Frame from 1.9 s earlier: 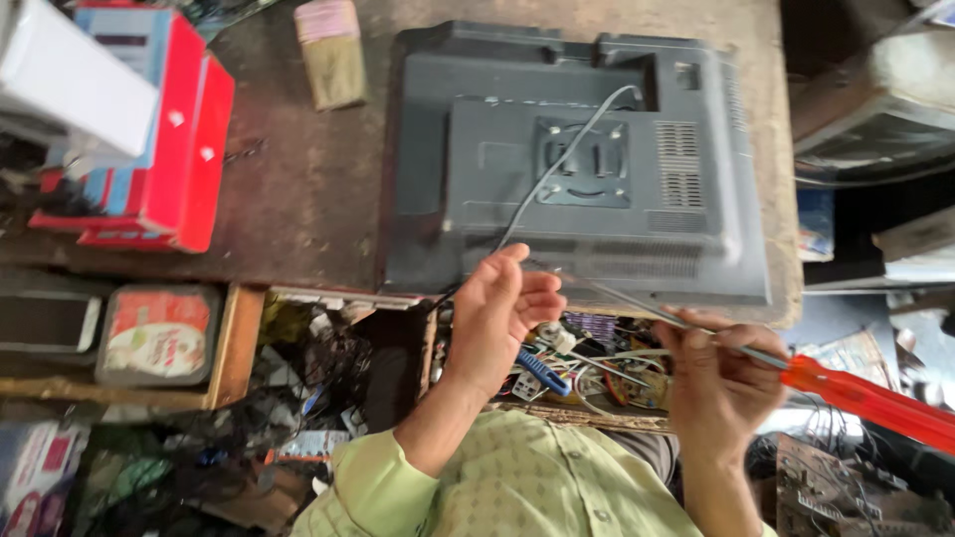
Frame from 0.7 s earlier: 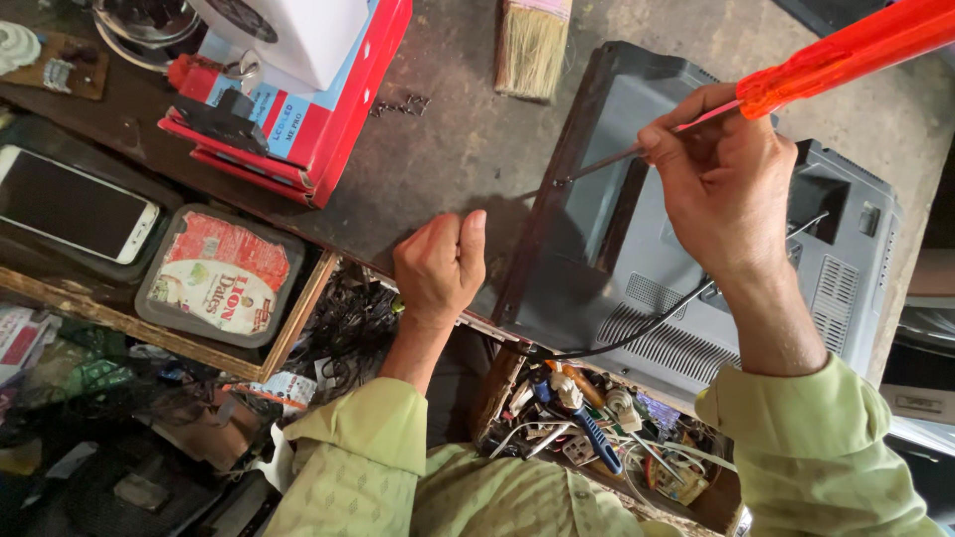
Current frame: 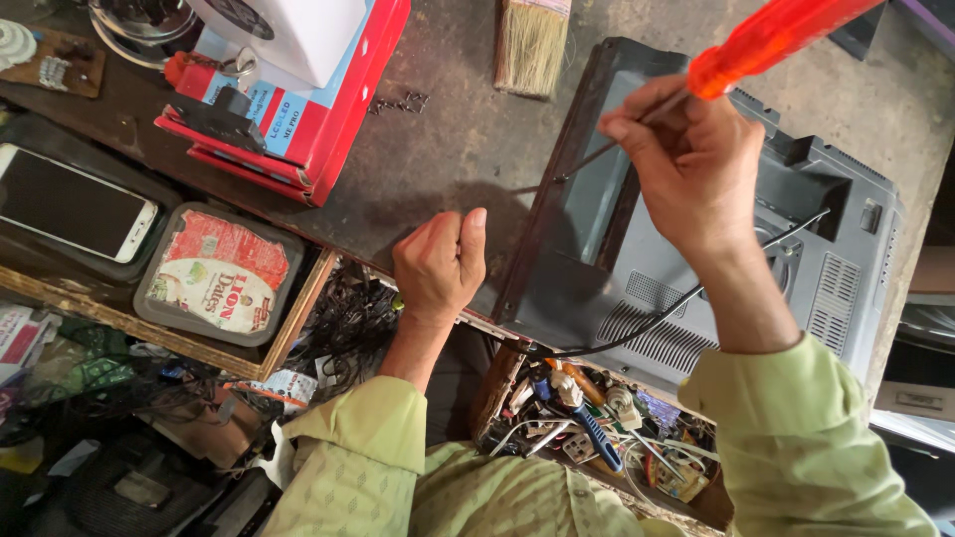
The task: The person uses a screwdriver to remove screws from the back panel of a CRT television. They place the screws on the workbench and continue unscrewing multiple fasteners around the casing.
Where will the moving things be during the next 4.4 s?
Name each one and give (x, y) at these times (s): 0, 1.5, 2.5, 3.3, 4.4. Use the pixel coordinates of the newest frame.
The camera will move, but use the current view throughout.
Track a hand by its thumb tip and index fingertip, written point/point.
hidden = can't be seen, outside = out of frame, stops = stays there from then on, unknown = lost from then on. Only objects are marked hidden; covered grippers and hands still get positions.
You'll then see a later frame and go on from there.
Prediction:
long screwdriver with red-orange handle: (698, 82) (712, 97) (780, 85) outside outside
left hand: (481, 211)/(458, 246) (481, 210)/(461, 244) (484, 200)/(463, 233) (430, 82)/(418, 87) (713, 468)/(719, 460)
right hand: (617, 119)/(636, 100) (617, 135)/(633, 123) (669, 117)/(685, 107) outside outside

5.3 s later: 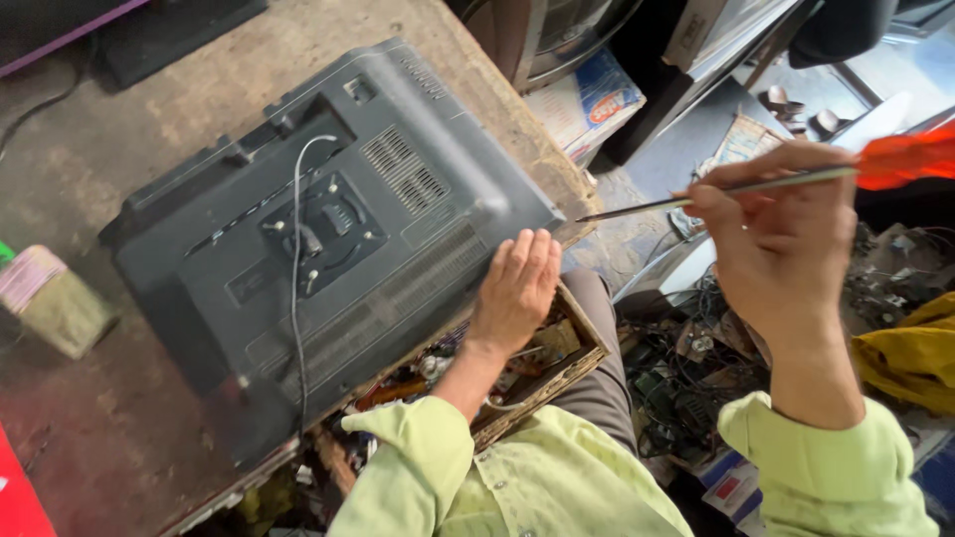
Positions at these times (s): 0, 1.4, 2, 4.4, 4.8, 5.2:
long screwdriver with red-orange handle: (851, 170) (605, 151) (616, 148) hidden (748, 230) (777, 261)
small black screw: (582, 219) (556, 184) (555, 182) hidden hidden hidden
left hand: (543, 273)/(548, 238) (540, 260)/(545, 228) (540, 261)/(545, 229) (51, 411)/(46, 417) (46, 416)/(46, 410) (25, 418)/(41, 435)
right hand: (712, 196)/(751, 169) (568, 177)/(577, 160) (568, 169)/(571, 162) unknown

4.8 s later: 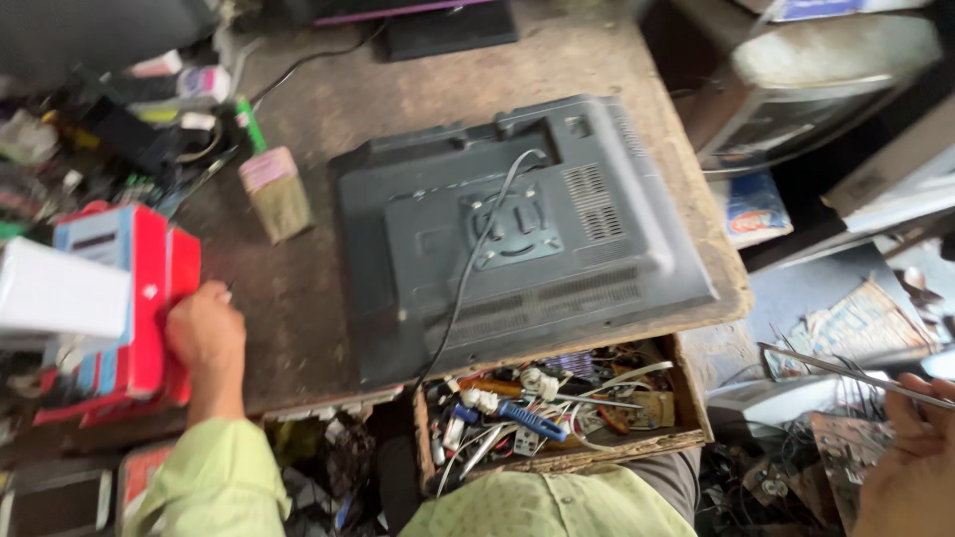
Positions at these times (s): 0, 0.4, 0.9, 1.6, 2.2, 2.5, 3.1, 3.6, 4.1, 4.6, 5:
long screwdriver with red-orange handle: (895, 388) (939, 425) (814, 376) (932, 428) (946, 451) (950, 458) (918, 426) (900, 416) (855, 406) (846, 417) (845, 411)
small black screw: hidden hidden hidden hidden hidden hidden (632, 329) (631, 334) (651, 333) (665, 332) (662, 330)
left hand: (225, 282)/(226, 278) (219, 276)/(219, 295) (372, 261)/(379, 284) (542, 281)/(541, 270) (568, 251)/(567, 249) (597, 285)/(594, 287) (623, 327)/(616, 321) (612, 330)/(619, 324) (422, 259)/(389, 236) (373, 208)/(294, 225) (440, 229)/(410, 190)
right hand: (948, 411)/(922, 399) (954, 427)/outside (776, 366)/(780, 376) (940, 431)/(941, 434) (867, 411)/(876, 421) (848, 407)/(869, 415) (810, 391)/(840, 391) (797, 390)/(829, 382) (795, 382)/(812, 385) (802, 390)/(813, 400) (802, 388)/(813, 395)

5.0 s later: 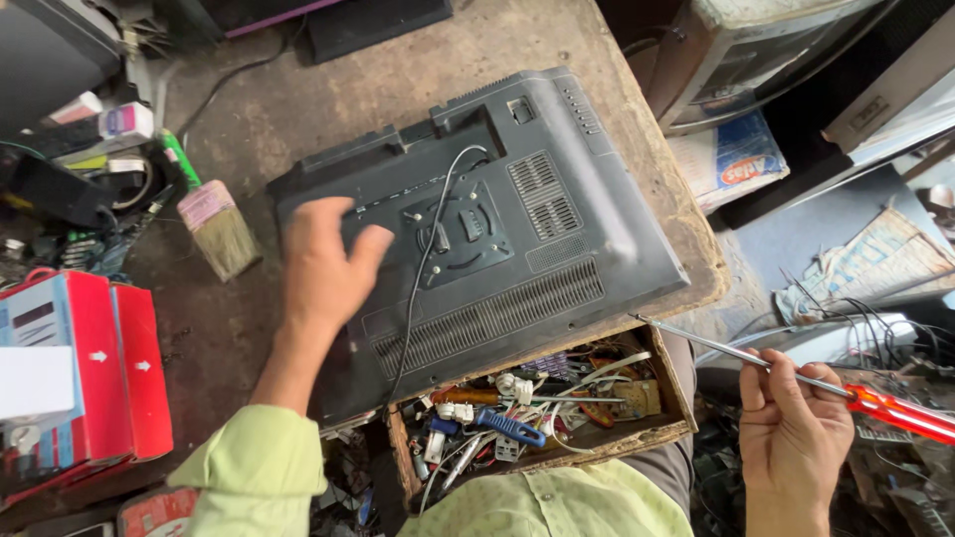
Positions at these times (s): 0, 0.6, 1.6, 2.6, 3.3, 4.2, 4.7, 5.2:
long screwdriver with red-orange handle: (836, 391) (770, 352) (621, 315) (656, 269) (625, 266) (665, 226) (523, 301) (505, 297)
dark grey flat television: (470, 239) (470, 239) (470, 239) (504, 191) (464, 229) (421, 278) stops
thin black power cord: (422, 265) (422, 265) (422, 265) (422, 265) (422, 265) (422, 265) (422, 265) (455, 281)
small black screw: (639, 316) (594, 304) (481, 314) (528, 235) (497, 259) hidden hidden hidden
left hand: (383, 247)/(344, 212) (306, 343)/(286, 331) (318, 390)/(319, 424) (354, 221)/(321, 212) (342, 286)/(313, 296) (442, 325)/(435, 323) (489, 368)/(483, 352) (485, 412)/(478, 401)
right hand: (789, 368)/(802, 375) (735, 339)/(745, 339) (597, 311)/(608, 310) (637, 250)/(643, 259) (602, 250)/(615, 248) (595, 274)/(607, 264) (483, 352)/(481, 344) (470, 353)/(472, 340)

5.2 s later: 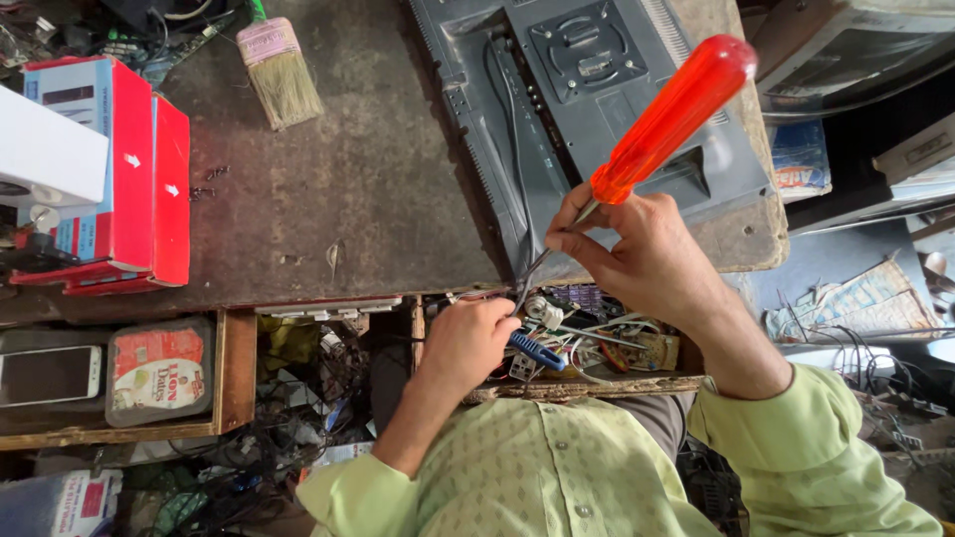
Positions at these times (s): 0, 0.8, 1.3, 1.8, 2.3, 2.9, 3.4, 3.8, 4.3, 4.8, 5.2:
long screwdriver with red-orange handle: (612, 183) (666, 188) (669, 190) (628, 207) (591, 215) (574, 221) (583, 227) (586, 232) (594, 229) (570, 212) (587, 218)
thin black power cord: (521, 186) (426, 165) stops
left hand: (521, 322)/(512, 312) (529, 288)/(513, 271) (524, 285)/(519, 276) (523, 273)/(520, 258) (534, 278)/(531, 266) (544, 286)/(533, 273) (549, 282)/(539, 267) (546, 280)/(542, 268) (546, 280)/(537, 272) (545, 277)/(548, 262) (548, 273)/(555, 258)
right hand: (555, 236)/(561, 224) (583, 235)/(600, 220) (587, 239)/(602, 227) (566, 249)/(572, 237) (548, 258)/(550, 247) (536, 266)/(545, 244) (548, 261)/(544, 244) (549, 257)/(546, 244) (550, 259)/(543, 242) (542, 251)/(540, 241) (550, 249)/(546, 243)

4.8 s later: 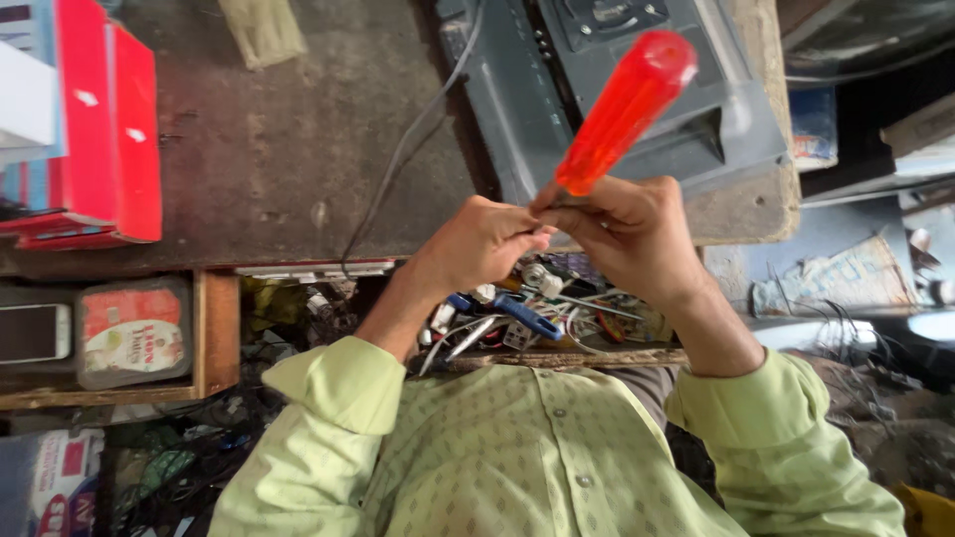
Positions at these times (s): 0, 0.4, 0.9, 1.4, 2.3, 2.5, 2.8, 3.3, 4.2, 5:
long screwdriver with red-orange handle: (582, 172) (600, 179) (627, 162) (625, 155) (819, 244) (913, 283) outside (946, 340) outside (928, 107)
left hand: (548, 242)/(552, 226) (551, 238)/(559, 222) (551, 232)/(556, 215) (543, 239)/(552, 220) (180, 120)/(184, 128) (238, 110)/(241, 109) (574, 193)/(577, 184) (619, 231)/(631, 226) (651, 220)/(654, 203) (816, 161)/(820, 146)
right hand: (549, 213)/(548, 202) (558, 212)/(554, 205) (560, 202)/(574, 216) (565, 205)/(567, 203) (830, 256)/(848, 241) (926, 290)/(939, 281) (909, 266)/(924, 271) (816, 295)/(846, 296) (868, 252)/(914, 250) (890, 121)/(922, 107)

